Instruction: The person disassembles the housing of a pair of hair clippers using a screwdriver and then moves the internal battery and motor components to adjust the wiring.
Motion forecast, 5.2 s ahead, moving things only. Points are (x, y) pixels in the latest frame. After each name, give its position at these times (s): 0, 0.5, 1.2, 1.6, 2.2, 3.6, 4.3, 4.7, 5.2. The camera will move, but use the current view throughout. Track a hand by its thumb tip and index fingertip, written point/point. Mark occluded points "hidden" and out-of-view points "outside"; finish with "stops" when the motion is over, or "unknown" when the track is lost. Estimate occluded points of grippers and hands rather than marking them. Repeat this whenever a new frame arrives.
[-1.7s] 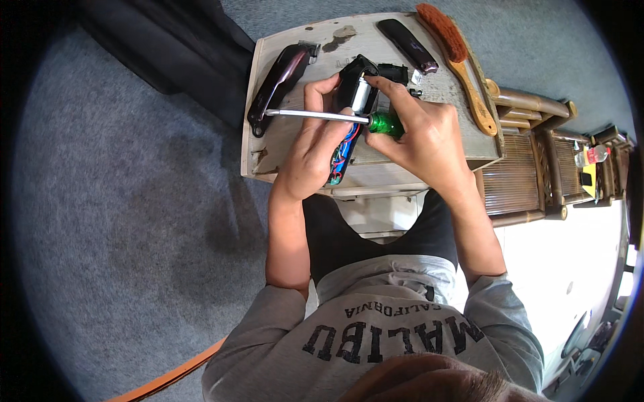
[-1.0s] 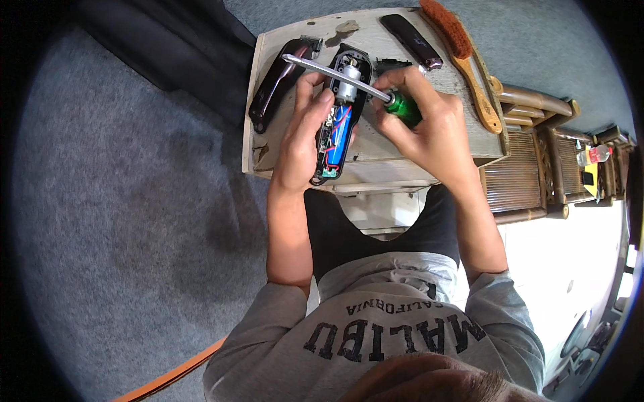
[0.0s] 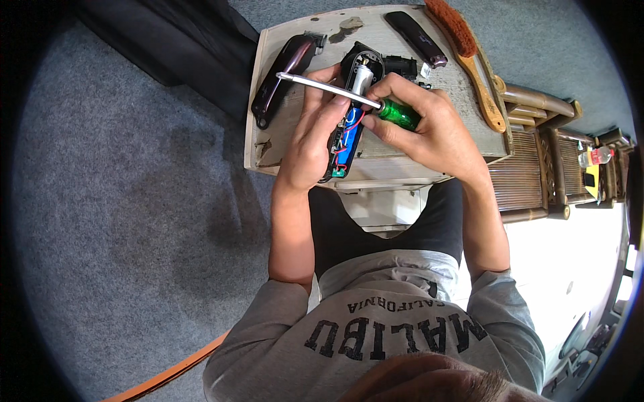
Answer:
opened black hair clipper body: (350, 115) (355, 115) (353, 113) (354, 113) (340, 109) stops
green-handled screwdriver: (374, 104) (381, 108) (381, 107) (385, 106) (372, 110) (390, 74) (393, 82) (395, 85) (399, 88)
blue cylindrical battery: (348, 136) (352, 136) (353, 138) (354, 137) (349, 133) (384, 110) (395, 120) (398, 124) (416, 136)
left hand: (338, 98)/(347, 69) (342, 100)/(350, 69) (347, 95)/(340, 58) (346, 98)/(339, 62) (322, 88)/(328, 62) (352, 93)/(330, 63) (334, 87)/(326, 64) (330, 83)/(328, 66) (324, 84)/(335, 71)
right hand: (379, 127)/(373, 105) (379, 124)/(380, 106) (374, 125)/(381, 105) (372, 126)/(382, 107) (367, 138)/(365, 101) (393, 97)/(371, 81) (399, 109)/(372, 87) (396, 113)/(377, 91) (387, 116)/(380, 101)

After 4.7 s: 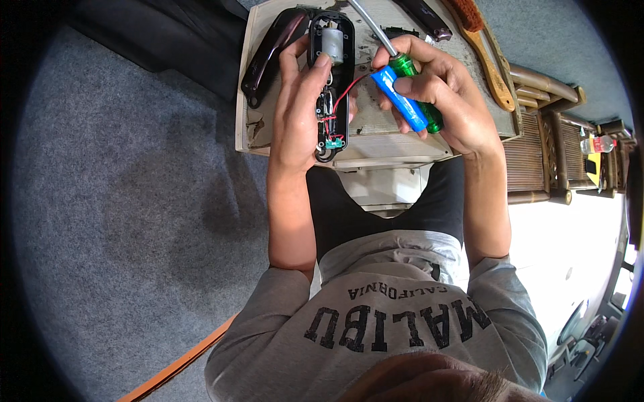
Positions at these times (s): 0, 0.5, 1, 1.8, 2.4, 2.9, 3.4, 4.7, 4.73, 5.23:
blue cylindrical battery: (401, 99) (421, 112) (425, 126) (413, 111) (410, 111) (409, 112) stops
left hand: (325, 55)/(322, 39) (318, 58)/(331, 44) (316, 57)/(334, 43) (315, 54)/(326, 40) (316, 56)/(328, 43) (316, 56)/(329, 41) (317, 56)/(328, 43) (283, 70)/(316, 33) (283, 70)/(316, 33) (281, 76)/(316, 36)
right hand: (399, 87)/(377, 64) (389, 90)/(380, 74) (386, 100)/(375, 84) (410, 77)/(372, 60) (411, 85)/(371, 64) (411, 94)/(369, 66) (411, 103)/(370, 62) (405, 98)/(370, 64) stops

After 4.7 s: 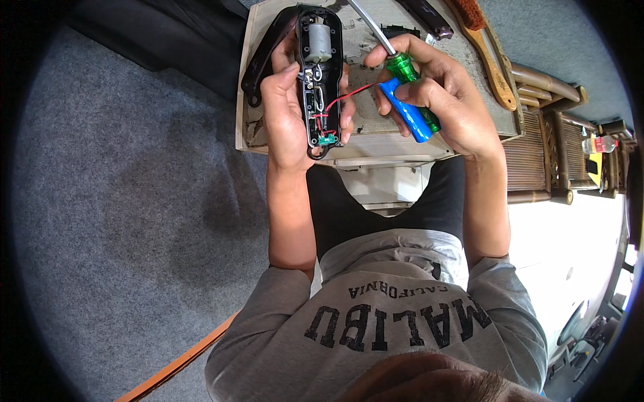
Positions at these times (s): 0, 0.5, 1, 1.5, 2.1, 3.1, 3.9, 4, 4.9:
left hand: (282, 69)/(316, 32) (280, 75)/(315, 35) (280, 79)/(318, 31) (284, 79)/(323, 38) (289, 75)/(323, 37) (277, 76)/(315, 31) (288, 76)/(325, 40) (287, 76)/(328, 45) (278, 65)/(339, 58)

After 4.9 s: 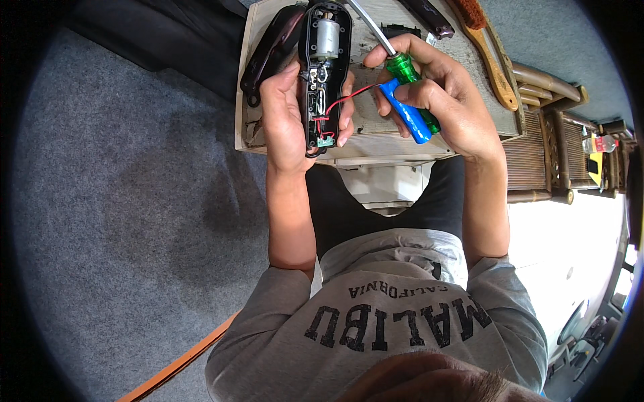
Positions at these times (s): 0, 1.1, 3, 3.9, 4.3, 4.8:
left hand: (278, 65)/(340, 57) (276, 71)/(321, 48) (281, 60)/(328, 42) (282, 58)/(329, 41) (284, 57)/(332, 45) (289, 58)/(338, 49)
right hand: (409, 98)/(369, 60) (404, 89)/(368, 66) (408, 99)/(369, 63) (404, 87)/(371, 66) stops

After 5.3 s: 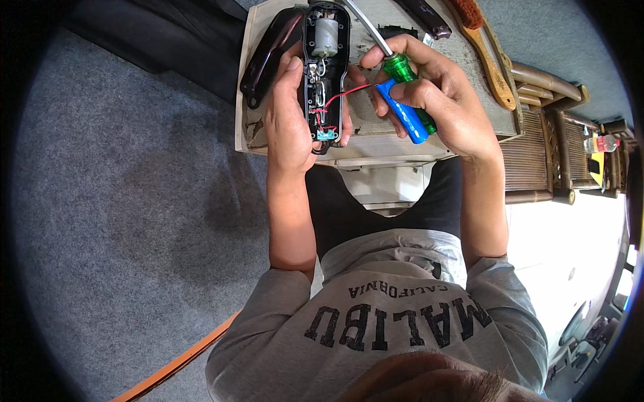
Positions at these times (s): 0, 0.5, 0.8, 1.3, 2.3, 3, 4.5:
blue cylindrical battery: (402, 112) (402, 111) (401, 111) (400, 112) (401, 112) (402, 112) (394, 98)
left hand: (284, 60)/(334, 48) (290, 65)/(325, 41) (286, 64)/(325, 46) (279, 74)/(317, 43) (276, 76)/(320, 44) (283, 76)/(334, 52) (270, 59)/(320, 46)
right hand: (399, 85)/(366, 65) (398, 87)/(365, 65) (400, 90)/(367, 68) (400, 92)/(365, 64) (403, 97)/(365, 60) (399, 90)/(365, 68) (376, 82)/(367, 57)

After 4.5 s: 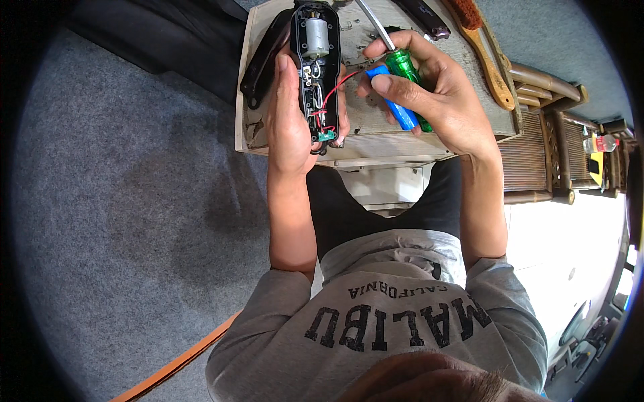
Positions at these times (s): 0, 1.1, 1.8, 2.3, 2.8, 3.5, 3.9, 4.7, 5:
blue cylindrical battery: (393, 98) (395, 103) (385, 78) (384, 69) (379, 66) stops
left hand: (271, 59)/(321, 47) (315, 57)/(339, 51) (315, 57)/(324, 47) (312, 56)/(326, 51) unknown
right hand: (376, 82)/(367, 57) (381, 65)/(371, 57) (377, 93)/(369, 53) (381, 89)/(373, 62) (376, 85)/(368, 57) stops

